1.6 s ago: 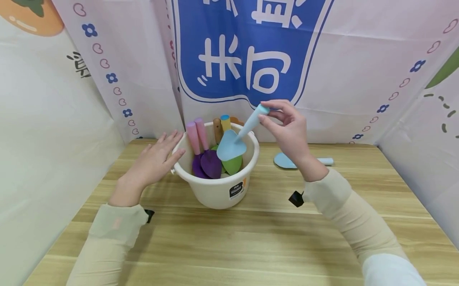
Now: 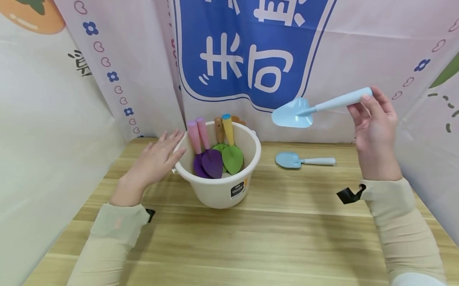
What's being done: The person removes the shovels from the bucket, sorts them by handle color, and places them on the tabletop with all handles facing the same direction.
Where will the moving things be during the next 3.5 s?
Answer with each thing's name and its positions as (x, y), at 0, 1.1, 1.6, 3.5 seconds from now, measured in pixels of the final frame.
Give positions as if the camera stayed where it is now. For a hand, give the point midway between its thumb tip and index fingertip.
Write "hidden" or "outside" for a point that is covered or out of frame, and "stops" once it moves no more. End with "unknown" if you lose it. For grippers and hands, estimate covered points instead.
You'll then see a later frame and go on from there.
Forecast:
light blue pointed shovel: (316, 109) (346, 126) (351, 136) (370, 165)
right hand: (358, 91) (384, 116) (386, 130) (400, 162)

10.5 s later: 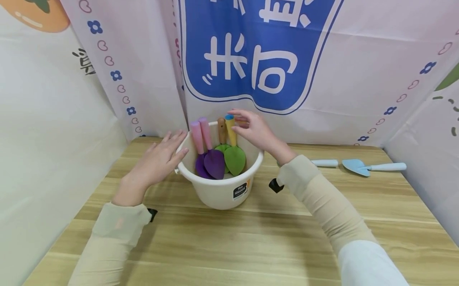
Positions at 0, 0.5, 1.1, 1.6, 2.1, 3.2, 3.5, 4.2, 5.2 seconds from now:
green shovel with yellow handle: (234, 146) (234, 146) (236, 147) (237, 142) (240, 138) (253, 129) (265, 123) (295, 122) (316, 143)
right hand: (223, 120) (222, 122) (224, 125) (230, 119) (239, 116) (273, 107) (291, 103) (330, 104) (349, 138)

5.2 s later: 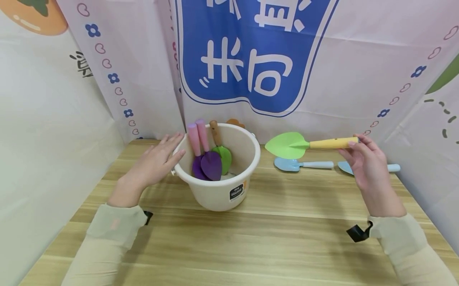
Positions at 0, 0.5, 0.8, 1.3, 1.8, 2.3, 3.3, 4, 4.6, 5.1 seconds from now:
green shovel with yellow handle: (311, 145) (312, 160) (312, 171) (308, 184) (300, 190) (295, 190) (290, 191) stops
right hand: (343, 139) (339, 157) (336, 167) (328, 177) (322, 184) (317, 184) (314, 186) (324, 177) (324, 158) (301, 136)

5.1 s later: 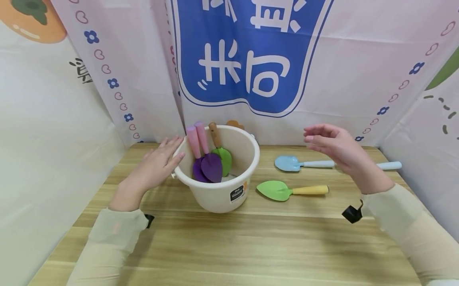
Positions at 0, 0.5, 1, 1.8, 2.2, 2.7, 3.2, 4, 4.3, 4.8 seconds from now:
green shovel with wooden handle: (219, 147) (219, 147) (219, 147) (219, 147) (219, 147) (219, 147) (221, 148) (227, 151) (229, 148) (233, 144)
right hand: (299, 136) (268, 128) (251, 125) (215, 135) (208, 133) (204, 136) (212, 131) (216, 134) (218, 131) (222, 129)

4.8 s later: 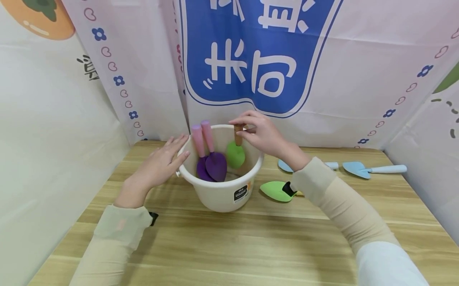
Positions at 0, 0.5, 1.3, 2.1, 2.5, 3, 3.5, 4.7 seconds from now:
green shovel with wooden handle: (238, 144) (244, 140) (257, 133) (280, 132) (296, 134) (323, 137) (344, 140) (370, 162)
right hand: (228, 129) (240, 124) (269, 113) (306, 113) (326, 116) (354, 122) (377, 127) (400, 156)

